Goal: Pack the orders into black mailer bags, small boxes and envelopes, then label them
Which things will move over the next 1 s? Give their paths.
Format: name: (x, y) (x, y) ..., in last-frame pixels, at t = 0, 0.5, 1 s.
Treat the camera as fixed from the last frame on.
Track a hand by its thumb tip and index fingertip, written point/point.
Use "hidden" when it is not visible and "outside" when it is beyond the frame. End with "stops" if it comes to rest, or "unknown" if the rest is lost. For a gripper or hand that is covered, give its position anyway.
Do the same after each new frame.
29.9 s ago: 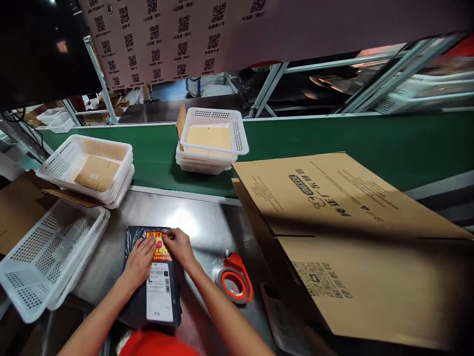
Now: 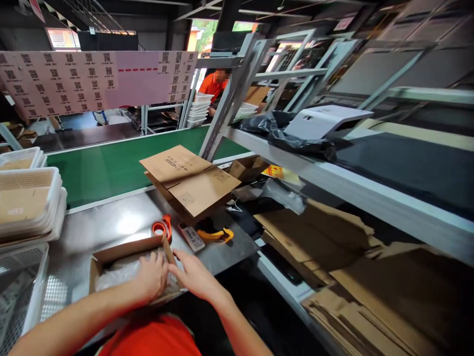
left hand: (167, 277)/(169, 259) (140, 277)/(146, 256) (129, 314)/(104, 268)

